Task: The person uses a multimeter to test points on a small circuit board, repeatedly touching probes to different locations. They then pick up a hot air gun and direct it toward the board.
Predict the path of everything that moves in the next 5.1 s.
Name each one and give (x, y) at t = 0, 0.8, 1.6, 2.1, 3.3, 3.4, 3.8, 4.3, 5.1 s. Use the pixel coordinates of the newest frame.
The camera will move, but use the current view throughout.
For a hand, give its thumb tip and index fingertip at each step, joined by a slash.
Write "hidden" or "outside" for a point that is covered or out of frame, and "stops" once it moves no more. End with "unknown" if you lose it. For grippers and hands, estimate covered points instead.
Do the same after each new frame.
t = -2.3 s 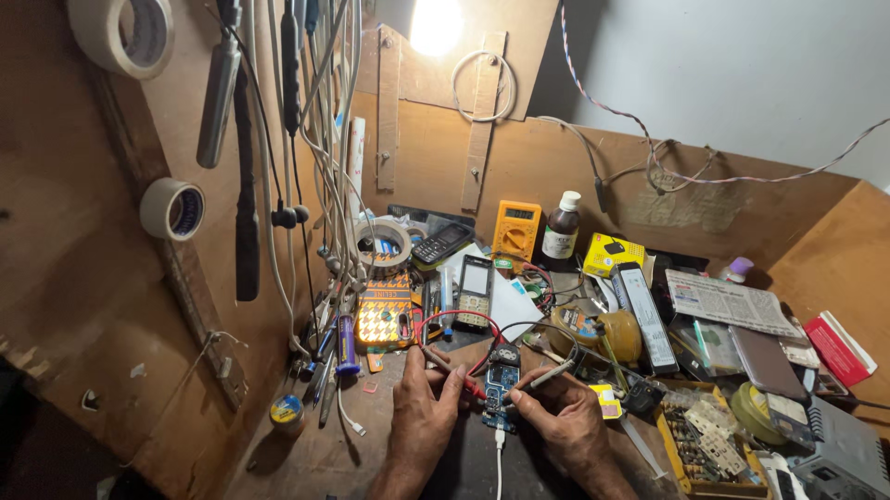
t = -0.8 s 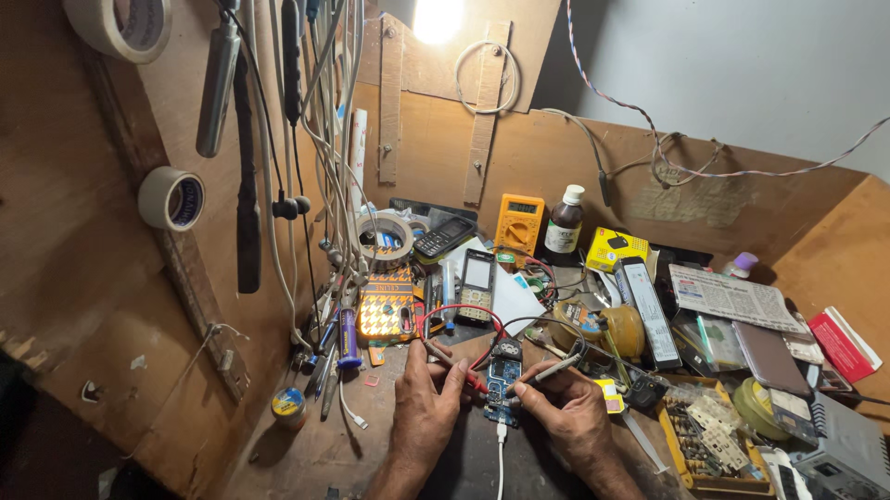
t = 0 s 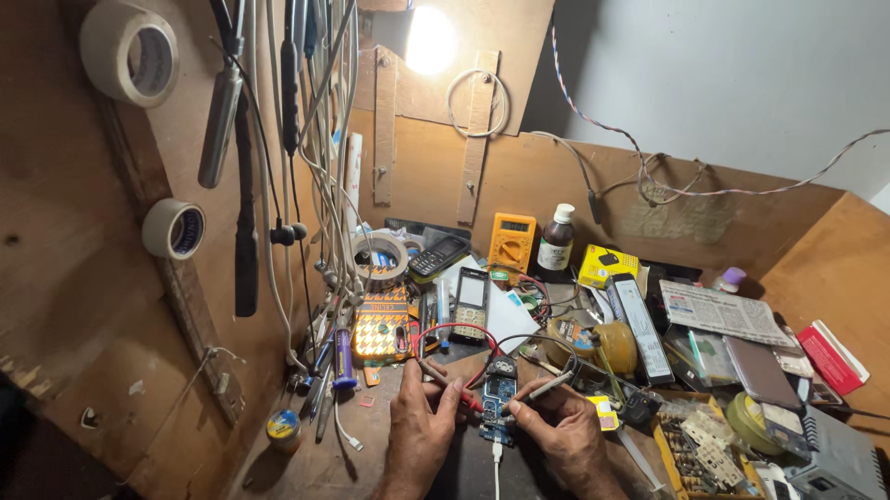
right hand: (514, 408)/(517, 402) (513, 407)/(515, 398) (510, 411)/(512, 398) (511, 410)/(512, 400) (516, 408)/(519, 401) (514, 409)/(519, 401) (514, 409)/(518, 403) (513, 408)/(515, 401) (519, 398)/(517, 382)

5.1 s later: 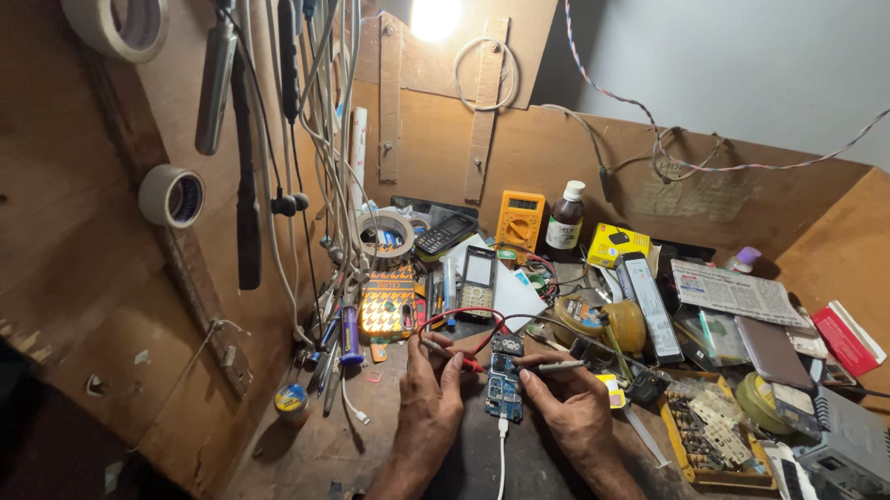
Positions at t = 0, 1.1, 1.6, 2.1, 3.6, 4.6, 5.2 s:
right hand: (526, 377)/(524, 362) (522, 380)/(518, 365) (526, 382)/(526, 373) (521, 386)/(522, 376) stops

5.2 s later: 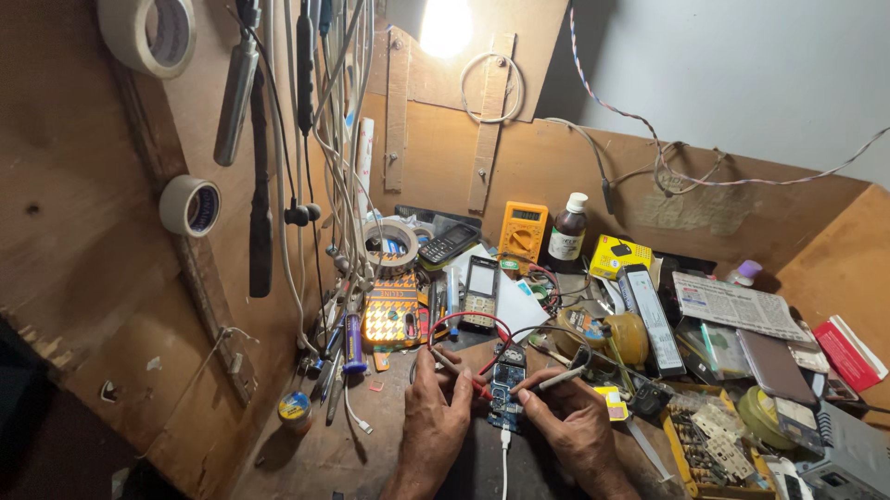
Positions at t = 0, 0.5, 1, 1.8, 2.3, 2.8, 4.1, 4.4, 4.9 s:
small blue circuit board: (508, 389) (508, 389) (508, 389) (536, 391) (536, 371) (536, 368) (536, 377) (535, 365) (533, 341)
red multimeter probe: (460, 372) (469, 352) (451, 364) stops
black multimeter probe: (552, 381) (482, 356) (447, 341) stops
white USB cable: (505, 464) (505, 464) (509, 480) (519, 492) (526, 496) (547, 497) outside (557, 491) (570, 493)
left hand: (468, 373)/(457, 359) (492, 359)/(485, 364) (483, 368)/(449, 346) (523, 409)/(521, 413) (537, 412)/(526, 403) (536, 401)/(528, 398) (507, 353)/(534, 351) (508, 338)/(534, 340) (505, 313)/(526, 308)
right hand: (525, 398)/(525, 389) (497, 392)/(496, 389) (504, 479)/(531, 486) (519, 461)/(536, 475) (526, 445)/(521, 456) (536, 429)/(528, 452) (554, 431)/(535, 448) (552, 414)/(537, 436) (563, 419)/(552, 444)

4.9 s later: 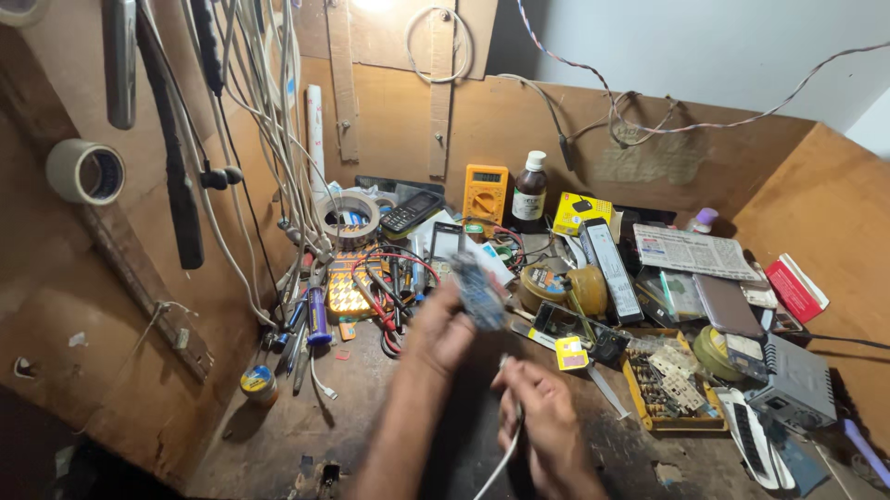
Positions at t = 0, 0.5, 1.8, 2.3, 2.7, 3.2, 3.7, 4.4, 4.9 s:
small blue circuit board: (477, 293) (426, 254) (360, 344) (408, 346) (414, 354) (472, 347) (483, 371) stops
white USB cable: (516, 433) (423, 405) (370, 462) (383, 471) (381, 477) (384, 477) (383, 468) outside outside
left hand: (453, 270)/(475, 263) (391, 228)/(438, 220) (338, 327)/(379, 315) (395, 343)/(411, 318) (382, 338)/(414, 334) (364, 333)/(418, 334) (307, 337)/(346, 387) (337, 408)/(345, 385) (262, 499)/(260, 493)
right hand: (510, 365)/(501, 390) (439, 317)/(431, 336) (400, 320)/(386, 313) (406, 382)/(435, 339) (401, 375)/(436, 336) (463, 353)/(496, 344) (397, 418)/(410, 407) (391, 422)/(391, 431) (359, 424)/(364, 413)

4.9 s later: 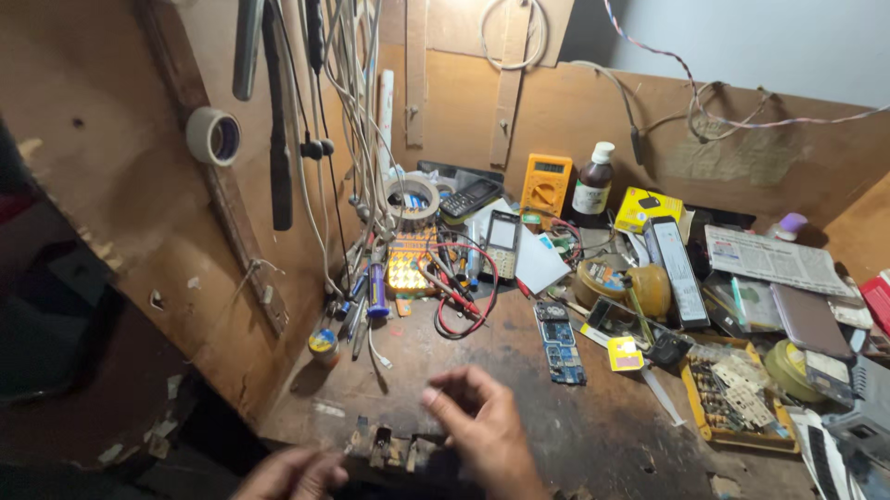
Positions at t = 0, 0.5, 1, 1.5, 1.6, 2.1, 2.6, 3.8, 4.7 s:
red multimeter probe: (451, 292) (451, 292) (451, 292) (451, 292) (451, 292) (451, 292) (451, 292) (528, 295) (581, 255)
black multimeter probe: (453, 279) (453, 279) (453, 279) (453, 279) (453, 279) (453, 279) (453, 279) (541, 296) (588, 274)
white USB cable: (343, 458) (376, 450) (384, 452) (377, 438) (372, 465) (376, 455) (352, 456) hidden hidden
left hand: (330, 456)/(328, 450) (376, 454)/(366, 455) (381, 454)/(380, 439) (374, 465)/(366, 426) (351, 467)/(347, 431) (370, 474)/(361, 472) (443, 330)/(431, 318) (530, 300)/(524, 279) (534, 193)/(550, 176)
right hand: (427, 396)/(431, 387) (445, 392)/(449, 387) (477, 368)/(479, 367) (477, 372)/(477, 370) (479, 377)/(479, 377) (480, 378)/(481, 378) (502, 369)/(502, 365) (543, 297)/(525, 318) (575, 284)/(581, 295)

